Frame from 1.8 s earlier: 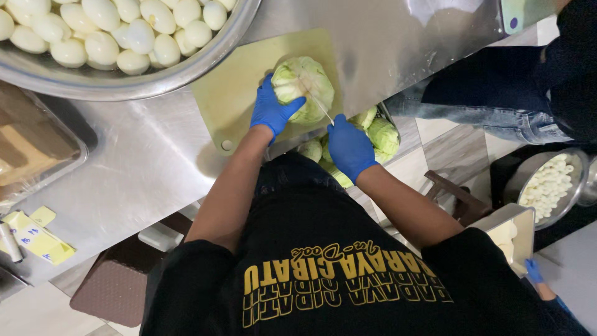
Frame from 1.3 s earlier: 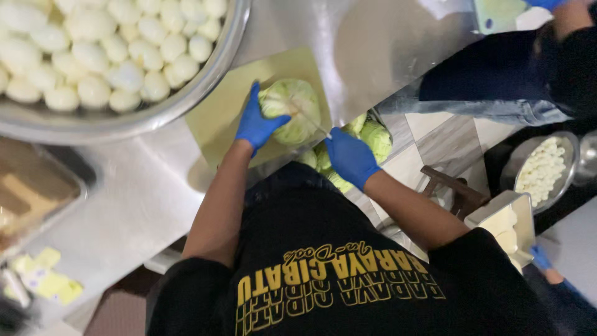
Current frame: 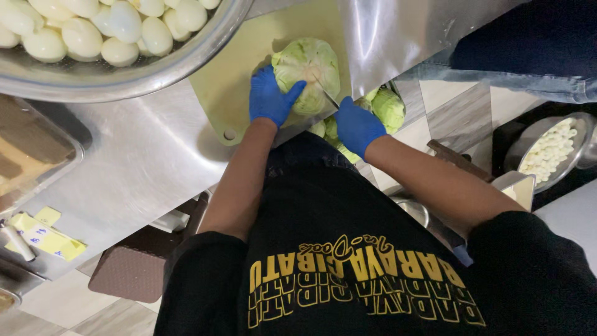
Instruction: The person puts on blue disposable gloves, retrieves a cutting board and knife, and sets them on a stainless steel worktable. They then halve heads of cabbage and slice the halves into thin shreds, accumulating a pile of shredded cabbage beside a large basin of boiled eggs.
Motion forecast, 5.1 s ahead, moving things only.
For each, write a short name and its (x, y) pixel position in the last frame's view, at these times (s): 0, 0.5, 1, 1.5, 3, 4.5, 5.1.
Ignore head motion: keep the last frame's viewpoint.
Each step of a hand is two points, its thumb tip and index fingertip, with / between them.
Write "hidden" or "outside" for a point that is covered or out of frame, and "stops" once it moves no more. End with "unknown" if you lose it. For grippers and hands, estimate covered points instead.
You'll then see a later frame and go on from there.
kitchen knife: (330, 98) (309, 84) (318, 72) (340, 97) (323, 73) (288, 97) (281, 88)
green cabbage: (306, 75) (297, 63) (311, 60) (328, 71) (296, 56) (356, 9) (356, 9)
left hand: (305, 83)/(281, 65) (290, 75)/(262, 68) (304, 93)/(285, 40) (312, 107)/(298, 55) (296, 74)/(268, 36) (264, 87)/(252, 81) (260, 80)/(257, 73)
right hand: (340, 117)/(346, 110) (312, 103)/(318, 94) (327, 95)/(334, 91) (340, 109)/(350, 106) (332, 99)/(340, 94) (301, 119)/(309, 114) (295, 98)/(297, 94)

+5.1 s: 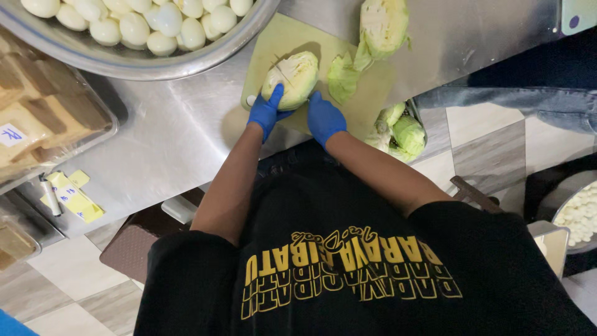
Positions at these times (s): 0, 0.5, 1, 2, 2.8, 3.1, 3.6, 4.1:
kitchen knife: (303, 95) (325, 62) (407, 33) (340, 82) (323, 83) (315, 95) (304, 85) (306, 94)
green cabbage: (383, 25) (383, 25) (387, 21) (318, 90) (304, 83) (307, 81) (300, 76) (275, 85)
cut cabbage piece: (290, 79) (249, 93) (288, 55) hidden hidden hidden hidden hidden
left hand: (283, 83)/(283, 79) (240, 92)/(253, 84) (272, 52)/(291, 34) (313, 97)/(306, 81) (305, 104)/(275, 61) (307, 104)/(282, 75) (300, 100)/(282, 74) (275, 86)/(280, 77)
right hand: (314, 105)/(317, 103) (336, 84)/(345, 81) (381, 29)/(383, 22) (321, 106)/(323, 98) (331, 108)/(337, 103) (324, 117)/(331, 111) (315, 101)/(317, 93) (316, 111)/(318, 106)

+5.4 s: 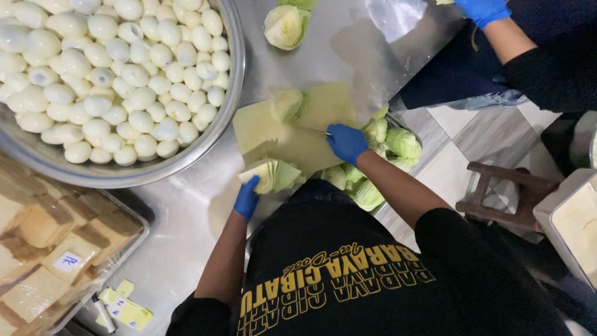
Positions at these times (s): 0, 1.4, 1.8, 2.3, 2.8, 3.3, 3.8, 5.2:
kitchen knife: (315, 132) hidden (295, 132) (295, 132) (295, 132) (295, 132) (295, 132) (284, 147)
green cabbage: (269, 175) (275, 117) (274, 108) (268, 121) (274, 128) (274, 134) (274, 141) (270, 165)
loose cabbage leaves: hidden hidden hidden hidden (310, 99) (305, 103) (301, 108) hidden
left hand: (259, 171)/(263, 162) (261, 120)/(266, 104) (255, 122)/(246, 102) (233, 121)/(256, 102) (271, 145)/(267, 111) (273, 154)/(267, 109) (261, 146)/(271, 123) (274, 184)/(267, 157)
right hand: (327, 138)/(329, 133) (287, 130)/(287, 84) (301, 108)/(290, 96) (308, 109)/(305, 98) (322, 91)/(308, 83) (286, 124)/(274, 111) (306, 98)/(298, 92) (303, 166)/(306, 160)

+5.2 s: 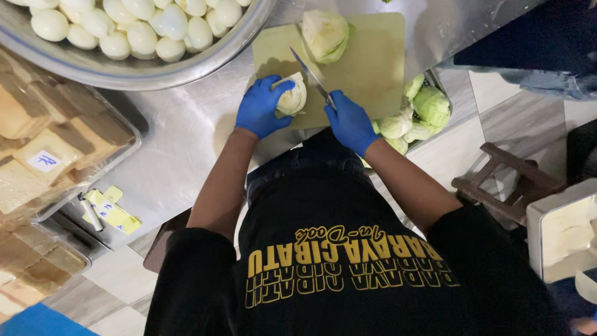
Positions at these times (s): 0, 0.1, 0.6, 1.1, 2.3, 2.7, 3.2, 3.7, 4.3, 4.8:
kitchen knife: (314, 79) (305, 85) (295, 92) (290, 88) (349, 61) (384, 38) outside (378, 52) (340, 77) (359, 82)
green cabbage: (289, 95) (285, 93) (284, 93) (283, 90) (284, 90) (307, 86) (283, 73) (280, 87) (286, 89) (295, 79)
left hand: (289, 119)/(289, 85) (289, 115)/(285, 83) (289, 113)/(281, 82) (287, 114)/(276, 89) (273, 86)/(274, 70) (268, 75)/(291, 62) (283, 71)/(265, 59) (274, 86)/(257, 75) (284, 119)/(282, 60) (303, 98)/(285, 56)
right hand: (327, 107)/(332, 100) (319, 109)/(324, 102) (316, 115)/(320, 111) (312, 111)/(314, 105) (323, 96)/(335, 76) (337, 83)/(351, 79) (389, 17)/(399, 14) (359, 64)/(371, 54) (344, 94)/(347, 93) (355, 104)/(353, 98)

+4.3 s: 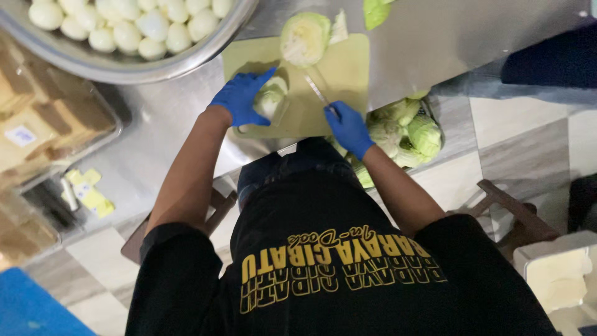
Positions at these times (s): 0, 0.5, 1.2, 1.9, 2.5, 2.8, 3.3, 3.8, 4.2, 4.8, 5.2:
kitchen knife: (318, 92) (331, 97) (317, 112) (284, 109) (283, 110) (279, 112) (270, 109) (268, 111) (265, 109) stops
green cabbage: (271, 97) (278, 89) (283, 106) (272, 84) (268, 84) (266, 85) (260, 81) (257, 82) stops
left hand: (265, 125)/(270, 69) (283, 107)/(270, 66) (282, 96)/(282, 89) (278, 98)/(252, 65) (275, 89)/(251, 62) (269, 89)/(247, 66) (263, 85)/(245, 69) (258, 83)/(247, 70) (255, 86)/(242, 72) (254, 84)/(242, 69) (251, 81)/(244, 73)
right hand: (328, 110)/(332, 110) (337, 121)/(337, 114) (315, 140)/(319, 132) (286, 136)/(293, 130) (282, 133)/(286, 131) (280, 134)/(284, 131) (275, 134)/(280, 130) (273, 134)/(277, 130) (270, 133)/(275, 127) (269, 129)/(275, 124) (267, 133)/(272, 130)

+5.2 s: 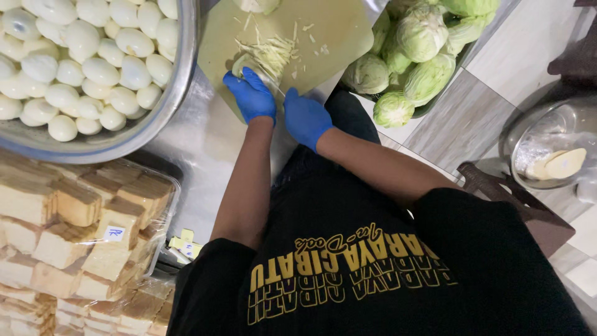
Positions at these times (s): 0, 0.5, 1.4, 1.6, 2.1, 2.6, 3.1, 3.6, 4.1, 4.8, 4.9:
kitchen knife: (275, 86) (279, 85) (275, 75) (275, 79) (273, 85) (273, 97) (274, 103) (274, 102) (300, 62) (287, 82) (281, 85)
green cabbage: (250, 69) (253, 67) (254, 68) (255, 69) (252, 74) (247, 81) (245, 80) (245, 80) (242, 77) (262, 71) (257, 72)
left hand: (247, 69)/(237, 67) (248, 63)/(235, 65) (249, 68)/(241, 69) (250, 71)/(244, 70) (242, 76)/(234, 70) (235, 83)/(229, 81) (234, 87)/(228, 84) (238, 86)/(229, 81) (255, 83)/(229, 74) (268, 76)/(248, 68) (267, 77)/(249, 68)
right hand: (294, 107)/(296, 101) (293, 106)/(296, 100) (293, 94)/(295, 87) (294, 94)/(296, 88) (286, 101)/(288, 95) (284, 115)/(287, 108) (287, 125)/(291, 115) (291, 119)/(293, 109) (314, 80)/(321, 77) (299, 99)/(300, 92) (298, 103)/(300, 94)

